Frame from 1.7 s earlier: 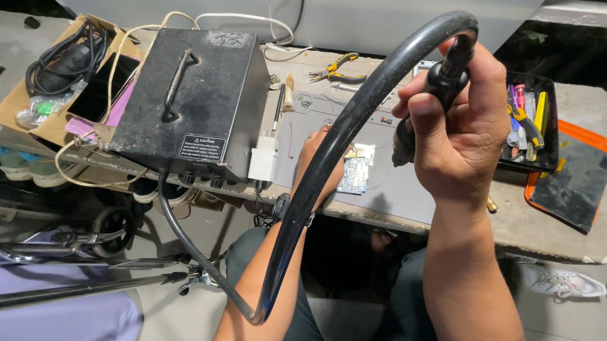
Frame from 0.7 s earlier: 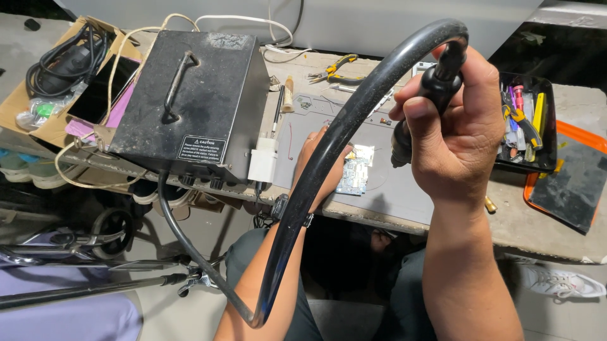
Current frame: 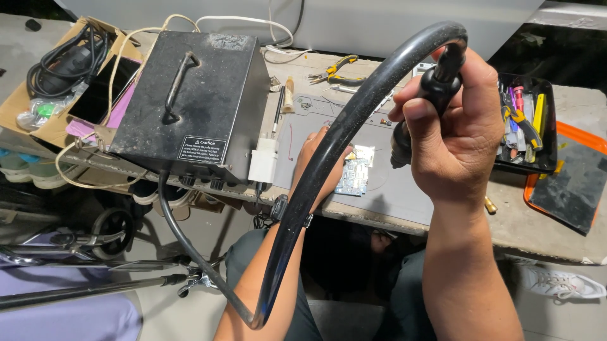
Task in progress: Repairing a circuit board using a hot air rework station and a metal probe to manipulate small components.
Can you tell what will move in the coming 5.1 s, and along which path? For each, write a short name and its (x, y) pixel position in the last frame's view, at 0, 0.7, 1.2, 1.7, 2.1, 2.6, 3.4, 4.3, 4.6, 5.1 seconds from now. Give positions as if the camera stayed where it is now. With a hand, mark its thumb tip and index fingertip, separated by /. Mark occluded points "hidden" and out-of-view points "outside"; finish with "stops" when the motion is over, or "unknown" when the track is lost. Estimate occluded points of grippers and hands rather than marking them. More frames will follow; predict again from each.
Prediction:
black hot air gun handpiece with hose: (430, 102) (430, 104) (423, 100) (314, 73) (73, 149) (96, 145) stops
dark metal tweezers: hidden hidden (310, 126) (316, 132) (321, 131) (333, 136) (309, 141) (334, 146) (328, 149) (314, 141)
left hand: (345, 149)/(339, 145) (345, 148)/(340, 140) (324, 137)/(327, 129) (328, 142)/(332, 135) (336, 139)/(331, 131) (346, 143)/(342, 137) (325, 145)/(323, 140) (351, 152)/(348, 146) (341, 151)/(338, 155) (325, 148)/(332, 149)
right hand: (414, 101)/(437, 55) (414, 100)/(438, 55) (409, 101)/(433, 54) (292, 81)/(285, 27) (81, 202)/(49, 215) (111, 185)/(99, 193) (134, 210)/(124, 187) (362, 126)/(347, 120) (299, 96)/(293, 99) (295, 108)/(290, 112)

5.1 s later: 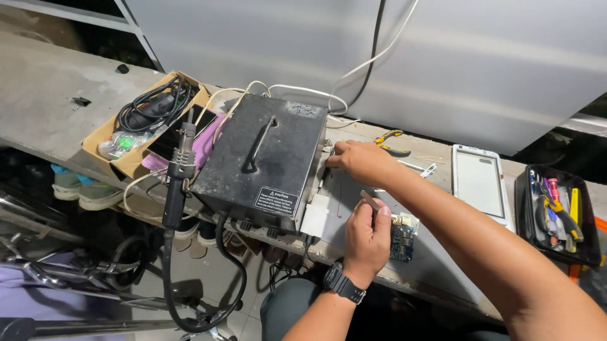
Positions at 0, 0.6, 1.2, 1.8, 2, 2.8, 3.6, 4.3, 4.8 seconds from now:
dark metal tweezers: (370, 200) (354, 197) (350, 197) (372, 209) (388, 220) (372, 223) (347, 223) (388, 238) (414, 249)
amber flux syringe: (338, 159) (338, 159) (324, 169) (412, 197) (414, 215) (397, 218) (366, 214) (419, 227) (451, 245)
slim metal craft knife with black grip: (323, 176) (323, 176) (323, 176) (323, 176) (323, 176) (323, 176) (321, 184) (517, 182) (567, 194)
left hand: (382, 208)/(385, 209) (366, 200)/(375, 213) (362, 200)/(372, 208) (400, 226)/(379, 220) (413, 240)/(393, 234) (404, 231)/(382, 236) (376, 226)/(355, 229) (418, 246)/(398, 250) (444, 258)/(425, 259)
right hand: (342, 165)/(337, 168) (349, 169)/(348, 166) (329, 178)/(330, 177) (407, 203)/(408, 192) (414, 225)/(414, 213) (430, 198)/(424, 193) (335, 173)/(335, 175) (517, 202)/(516, 198) (564, 207)/(565, 202)

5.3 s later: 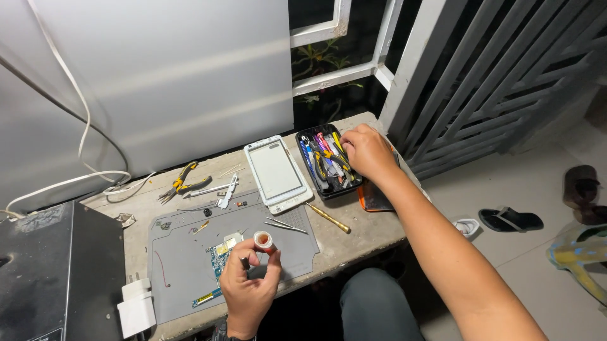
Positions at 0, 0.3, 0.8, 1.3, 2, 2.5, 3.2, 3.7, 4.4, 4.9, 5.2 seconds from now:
dark metal tweezers: (246, 264) (253, 259) (256, 258) (250, 264) (213, 283) (194, 280) (197, 278) (198, 277) (174, 276) (188, 272) (187, 269)
amber flux syringe: (265, 243) (273, 239) (274, 238) (269, 243) (231, 257) (213, 254) (223, 266) (218, 262) (287, 218) (286, 217) (269, 225)
black-handled metal probe: hidden hidden hidden hidden (334, 174) (233, 214) (239, 255) (226, 218) (295, 185) (295, 183) (280, 179)
left hand: (275, 253)/(256, 269) (282, 250)/(263, 265) (283, 249)/(265, 263) (279, 254)/(260, 269) (245, 269)/(225, 288) (222, 267)/(205, 287) (219, 276)/(214, 283) (222, 272)/(207, 288) (200, 262)/(187, 284) (212, 260)/(203, 280) (212, 259)/(202, 277)
right hand: (349, 144)/(342, 144) (339, 161)/(339, 154) (333, 173)/(339, 180) (332, 175)/(340, 180) (364, 171)/(362, 167) (241, 224)/(227, 204) (251, 251)/(232, 243) (260, 202)/(244, 194) (300, 173)/(286, 174) (301, 167)/(287, 173) (286, 163)/(273, 180)

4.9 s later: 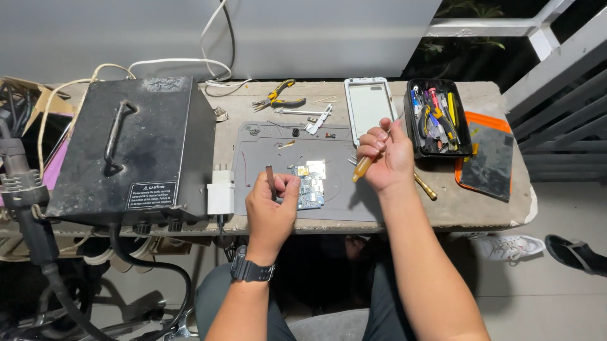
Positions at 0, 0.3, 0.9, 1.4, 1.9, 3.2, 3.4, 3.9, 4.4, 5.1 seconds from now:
dark metal tweezers: (271, 182) (270, 179) (260, 173) stops
amber flux syringe: (364, 165) (349, 166) (315, 157) (304, 160) (306, 161) (342, 145) (339, 146) (308, 154) (303, 160) (301, 162)
black-handled metal probe: (387, 134) (377, 124) (342, 106) (322, 105) (324, 105) (365, 107) (365, 107) (333, 105) (316, 113) (315, 117)
left hand: (295, 179)/(282, 194) (294, 178)/(282, 191) (283, 171)/(272, 184) (286, 177)/(275, 188) (287, 177)/(277, 188) (285, 178)/(275, 188) stops
right hand: (398, 120)/(385, 120) (390, 109)/(371, 122) (355, 91)/(334, 118) (326, 104)/(310, 130) (323, 104)/(311, 134) (376, 94)/(367, 112) (377, 93)/(364, 111) (334, 99)/(318, 121) (313, 116)/(304, 138) (313, 120)/(304, 142)

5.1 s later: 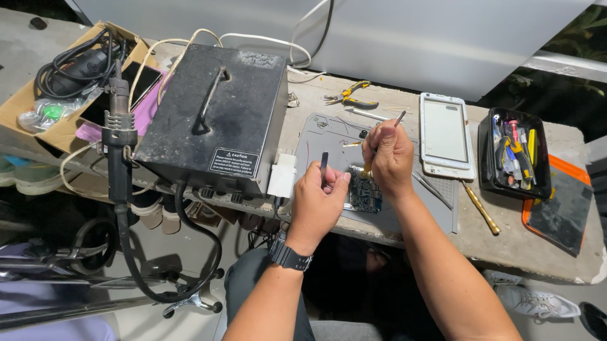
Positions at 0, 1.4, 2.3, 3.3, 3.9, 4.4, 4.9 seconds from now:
amber flux syringe: (368, 164) (369, 165) (400, 157) (375, 162) (366, 166) (368, 164) (367, 170)
black-handled metal probe: (396, 123) (396, 124) (440, 133) (413, 120) (390, 128) (400, 126) (395, 127)
right hand: (393, 126)/(374, 145) (393, 125)/(375, 147) (458, 121)/(441, 127) (414, 122)/(390, 139) (388, 138)/(370, 154) (399, 130)/(379, 145) (394, 132)/(375, 149)

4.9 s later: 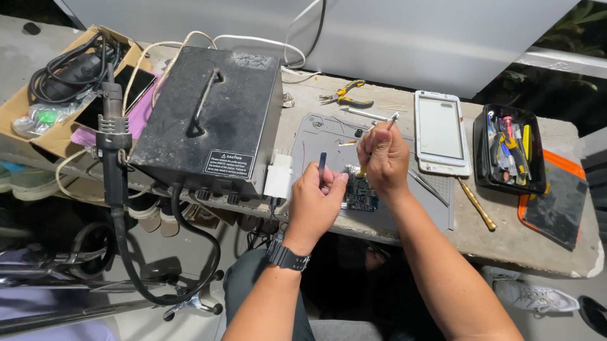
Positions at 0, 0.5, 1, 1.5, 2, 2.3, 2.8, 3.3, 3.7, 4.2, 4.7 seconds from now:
amber flux syringe: (362, 170) (363, 168) (362, 169) (422, 138) (415, 143) (394, 146) (415, 134) (411, 139) (410, 140) (413, 145) (412, 145)
black-handled metal probe: (389, 126) (387, 127) (384, 126) (468, 99) (432, 110) (390, 123) (403, 177) (408, 185) (406, 190) (410, 183) (413, 177)
right hand: (388, 131)/(370, 148) (385, 131)/(366, 149) (379, 129)/(362, 146) (452, 100)/(445, 96) (417, 116)/(409, 113) (386, 142)/(376, 137) (401, 167)/(389, 174) (408, 178)/(397, 180) (413, 183)/(402, 181) (420, 176)/(416, 166) (410, 187)/(416, 179)

